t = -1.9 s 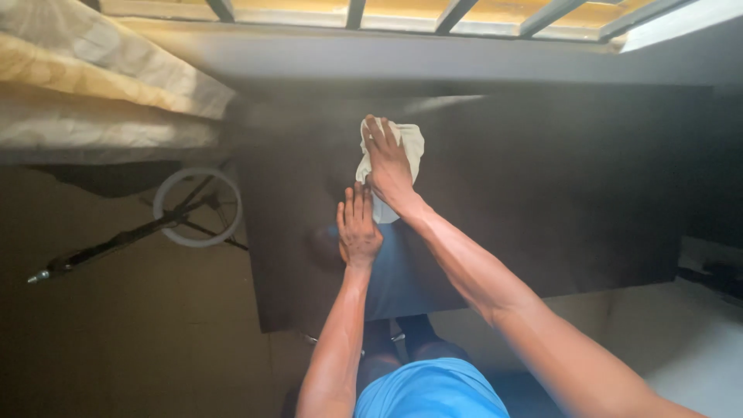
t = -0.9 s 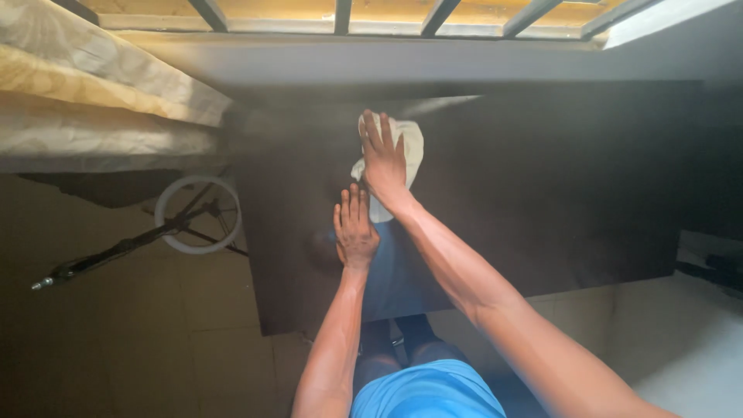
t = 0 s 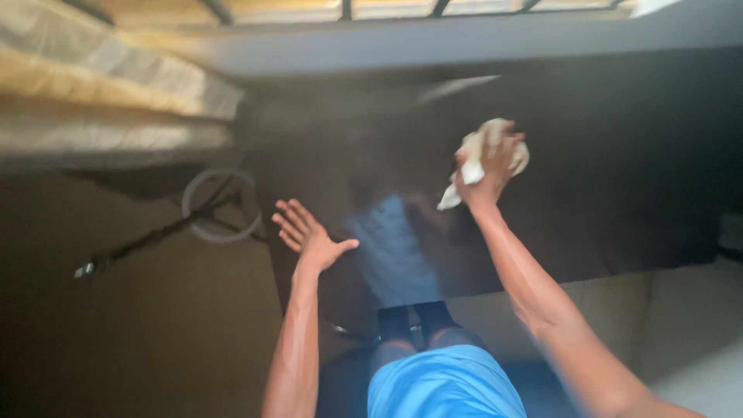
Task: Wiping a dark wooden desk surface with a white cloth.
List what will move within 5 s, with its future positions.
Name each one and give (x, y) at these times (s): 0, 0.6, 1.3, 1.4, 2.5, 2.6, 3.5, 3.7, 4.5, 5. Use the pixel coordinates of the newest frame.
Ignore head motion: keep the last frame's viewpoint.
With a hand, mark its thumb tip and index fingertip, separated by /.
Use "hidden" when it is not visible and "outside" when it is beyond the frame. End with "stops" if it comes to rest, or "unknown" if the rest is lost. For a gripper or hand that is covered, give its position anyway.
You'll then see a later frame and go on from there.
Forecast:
white cloth: (489, 157) (291, 151) (561, 219) (505, 207) (646, 275) (605, 263) (549, 164) (520, 195) (496, 159) (546, 122)
left hand: (356, 244)/(288, 205) (360, 248)/(302, 205) (361, 247)/(299, 212) (362, 249)/(302, 213) (472, 223)/(446, 195) (472, 232)/(433, 190) (487, 246)/(432, 196) (482, 224)/(457, 196) (514, 241)/(452, 197) (463, 239)/(419, 196)
right hand: (456, 159)/(487, 127) (274, 177)/(266, 143) (468, 210)/(476, 194) (432, 213)/(448, 190) (633, 263)/(676, 265) (601, 259)/(627, 262) (529, 177)/(531, 166) (517, 209)/(500, 186) (491, 165)/(477, 145) (578, 112)/(577, 95)

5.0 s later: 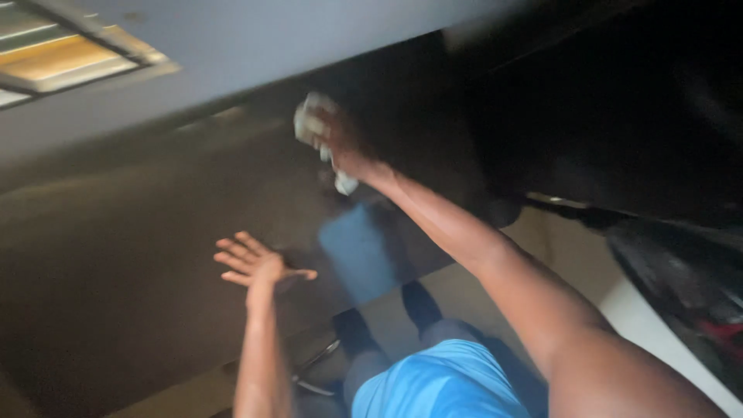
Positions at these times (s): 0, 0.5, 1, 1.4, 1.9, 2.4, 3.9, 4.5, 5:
white cloth: (322, 134) (446, 198) (415, 61) (466, 217) (386, 97) (401, 258) (180, 332) (200, 317) (199, 315)
left hand: (301, 266)/(235, 239) (336, 196)/(252, 204) (327, 198)/(257, 212) (340, 224)/(259, 232) (347, 218)/(263, 226) (320, 221)/(252, 230) (172, 355)/(137, 355) (210, 325)/(164, 330) (196, 335)/(189, 331)
right hand: (349, 116)/(336, 101) (433, 214)/(429, 186) (389, 61)/(407, 25) (445, 227)/(446, 198) (359, 114)/(353, 78) (403, 284)/(370, 272) (180, 356)/(135, 363) (205, 333)/(165, 339) (196, 345)/(167, 340)

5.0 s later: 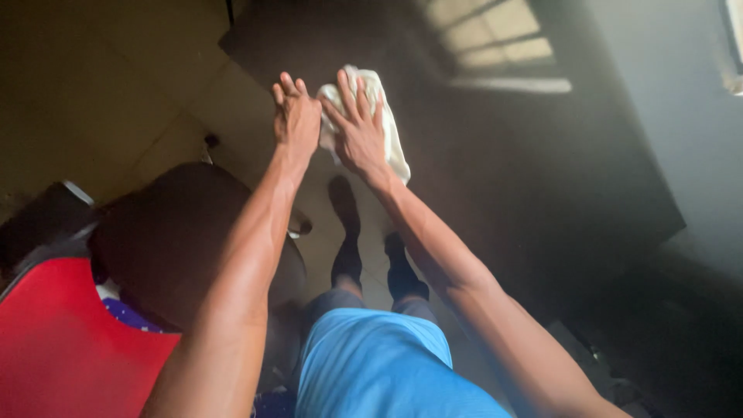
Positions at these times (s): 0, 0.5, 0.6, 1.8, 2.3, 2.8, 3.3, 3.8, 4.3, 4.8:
white cloth: (365, 120) (363, 123) (351, 100) (414, 94) (475, 180) (530, 182) (585, 142) (593, 133) (603, 129) (532, 25)
left hand: (304, 113)/(303, 103) (310, 108)/(310, 104) (304, 101)/(301, 94) (287, 105)/(292, 103) (312, 92)/(285, 60) (399, 156)/(324, 105) (402, 154)/(328, 104) (397, 149)/(326, 100) (401, 147)/(321, 99) (410, 156)/(334, 109)
right hand: (327, 130)/(322, 97) (331, 135)/(320, 100) (309, 111)/(304, 75) (380, 100)/(395, 54) (435, 197)/(443, 158) (490, 174)/(509, 141) (578, 116)/(615, 105) (586, 110)/(618, 91) (595, 103)/(615, 90) outside

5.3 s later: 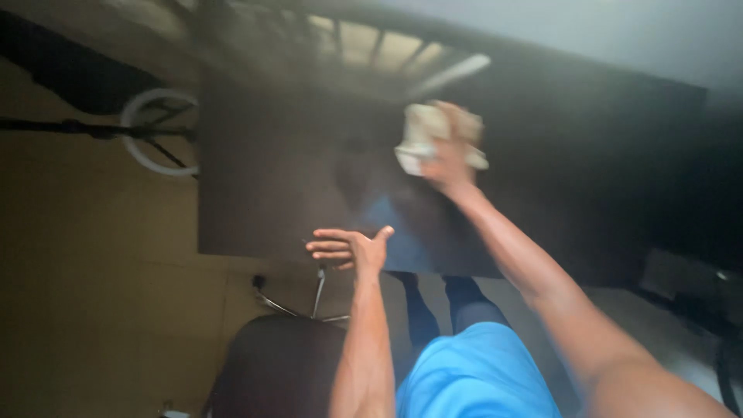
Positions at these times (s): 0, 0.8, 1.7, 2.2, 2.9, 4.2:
white cloth: (439, 139) (262, 31) outside outside (237, 74) (341, 69)
left hand: (390, 226)/(314, 237) (314, 211)/(276, 210) (194, 214)/(194, 242) (189, 221)/(191, 245) (182, 217)/(181, 246) (218, 202)/(211, 217)
right hand: (414, 160)/(424, 117) (242, 49)/(216, 5) outside outside (240, 115)/(202, 61) (314, 72)/(313, 44)

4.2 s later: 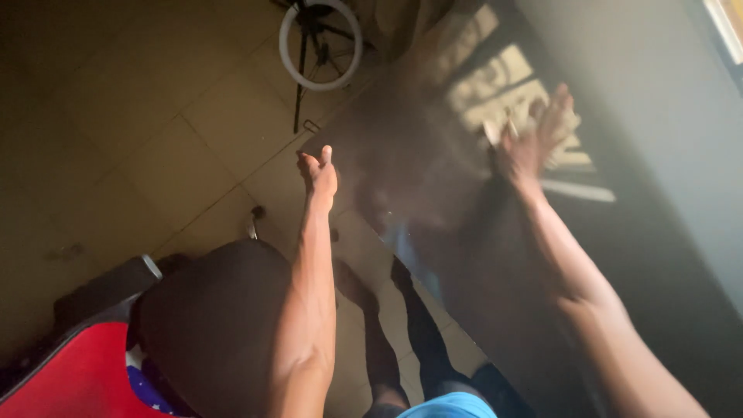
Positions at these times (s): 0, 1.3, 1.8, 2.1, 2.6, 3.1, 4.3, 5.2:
white cloth: (528, 134) (394, 188) (366, 175) (436, 274) (430, 128) (392, 160) (502, 180) (484, 140)
left hand: (325, 147)/(300, 152) (325, 166)/(331, 160) (305, 190)/(312, 186) (321, 185)/(326, 193) (312, 181)/(326, 191) (306, 190)/(309, 200) (330, 183)/(344, 211) (321, 184)/(325, 208)
right hand: (505, 118)/(525, 97) (373, 221)/(369, 173) (350, 205)/(336, 170) (418, 303)/(415, 263) (401, 132)/(430, 93) (374, 202)/(356, 150) (467, 198)/(493, 153) (449, 161)/(483, 109)

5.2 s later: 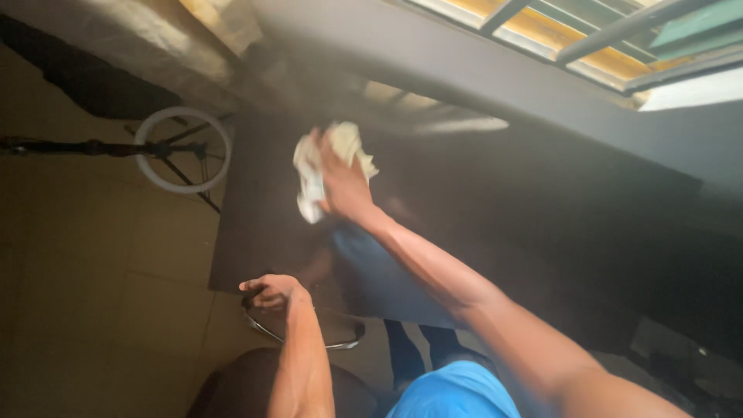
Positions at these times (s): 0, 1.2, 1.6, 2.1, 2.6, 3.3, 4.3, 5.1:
white cloth: (332, 166) (365, 231) (338, 92) (356, 233) (253, 92) (461, 240) (507, 256) (525, 125)
left hand: (242, 284)/(266, 293) (235, 286)/(269, 288) (230, 281)/(264, 284) (230, 278)/(264, 279) (223, 281)/(246, 287) (296, 244)/(271, 258) (391, 286)/(357, 213) (396, 294)/(363, 223)
right hand: (321, 199)/(308, 147) (377, 268)/(338, 237) (298, 112)/(310, 65) (385, 255)/(332, 254) (227, 97)/(222, 53) (443, 264)/(432, 238) (490, 257)/(500, 236) (489, 131)/(511, 96)

